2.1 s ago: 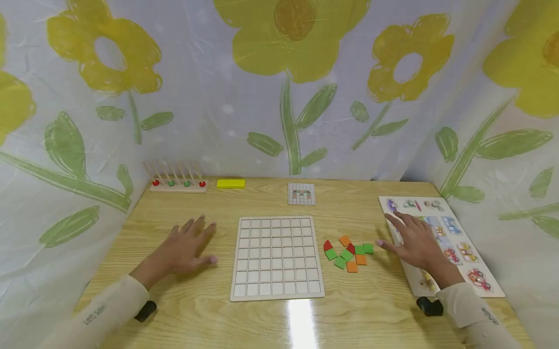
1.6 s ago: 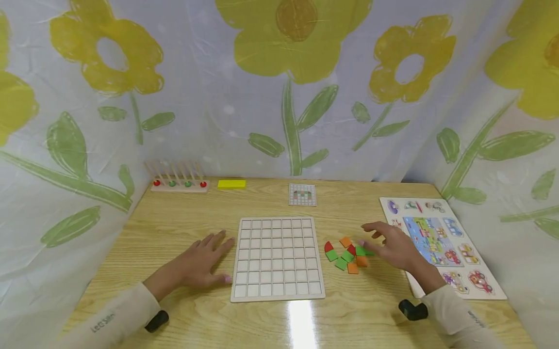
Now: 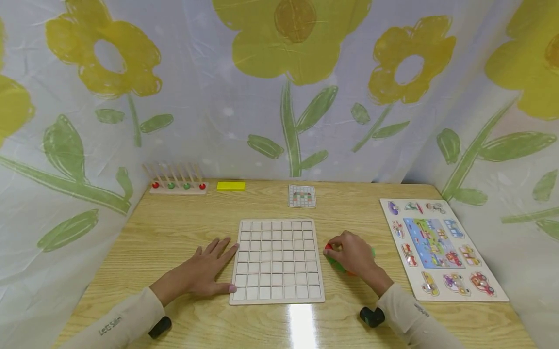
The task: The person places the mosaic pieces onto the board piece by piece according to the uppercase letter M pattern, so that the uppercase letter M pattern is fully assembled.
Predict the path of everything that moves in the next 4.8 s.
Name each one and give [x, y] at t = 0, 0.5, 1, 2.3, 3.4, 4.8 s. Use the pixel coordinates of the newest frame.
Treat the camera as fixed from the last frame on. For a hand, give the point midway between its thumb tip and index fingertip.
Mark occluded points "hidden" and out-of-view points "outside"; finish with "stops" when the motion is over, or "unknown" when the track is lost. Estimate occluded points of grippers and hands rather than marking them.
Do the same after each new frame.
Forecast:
red quarter-circle mosaic piece: [328, 247] [327, 247] [326, 245] [311, 239] [291, 240] [264, 242]
right hand: [318, 248] [318, 246] [316, 246] [300, 239] [282, 241] [257, 242]

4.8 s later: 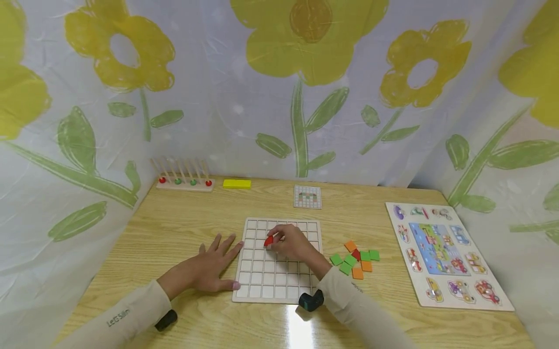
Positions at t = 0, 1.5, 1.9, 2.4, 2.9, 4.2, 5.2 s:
right hand: [262, 241] [254, 244] [254, 244] [256, 241] [264, 234] [335, 240] [362, 253]

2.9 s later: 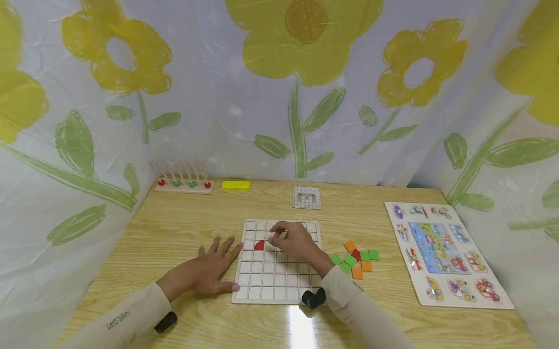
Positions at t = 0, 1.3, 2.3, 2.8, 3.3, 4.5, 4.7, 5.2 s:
green square mosaic piece: [374, 254] hidden [374, 255] [377, 255] [374, 246] [332, 243] [325, 244] [312, 244]
right hand: [263, 235] [334, 240] [362, 253] [364, 253] [359, 246] [323, 242] [317, 243] [303, 244]

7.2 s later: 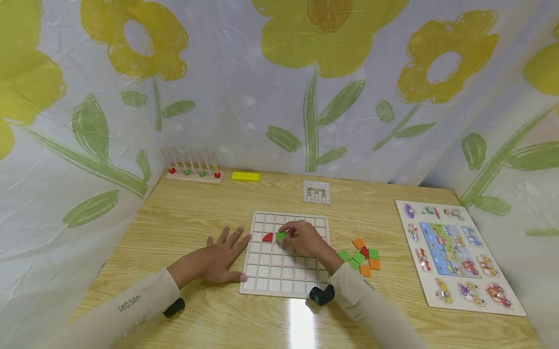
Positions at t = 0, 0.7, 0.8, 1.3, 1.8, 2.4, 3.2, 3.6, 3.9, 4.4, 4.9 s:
right hand: [273, 236] [271, 237] [271, 237] [271, 237] [280, 231] [305, 230] [332, 235] [346, 237] stops

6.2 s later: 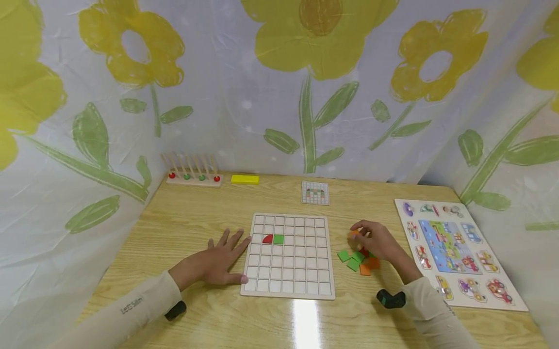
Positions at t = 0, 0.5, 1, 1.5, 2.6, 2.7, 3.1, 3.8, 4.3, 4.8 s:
orange square mosaic piece: [354, 235] [350, 231] [343, 230] [338, 231] [324, 235] [323, 236] [319, 237] [308, 237] [304, 238] [298, 239]
right hand: [343, 232] [338, 231] [332, 232] [328, 231] [315, 234] [314, 235] [310, 237] [300, 237] [295, 237] [290, 238]

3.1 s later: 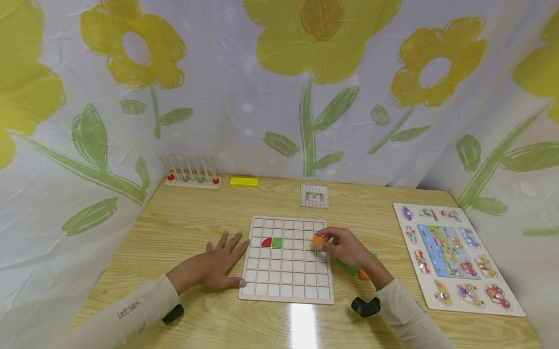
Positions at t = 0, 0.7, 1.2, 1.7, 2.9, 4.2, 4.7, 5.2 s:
orange square mosaic piece: [318, 240] [307, 240] [303, 241] [297, 242] [287, 243] stops
right hand: [309, 240] [299, 240] [294, 240] [289, 241] [280, 242] [283, 243] [303, 243] [328, 246]

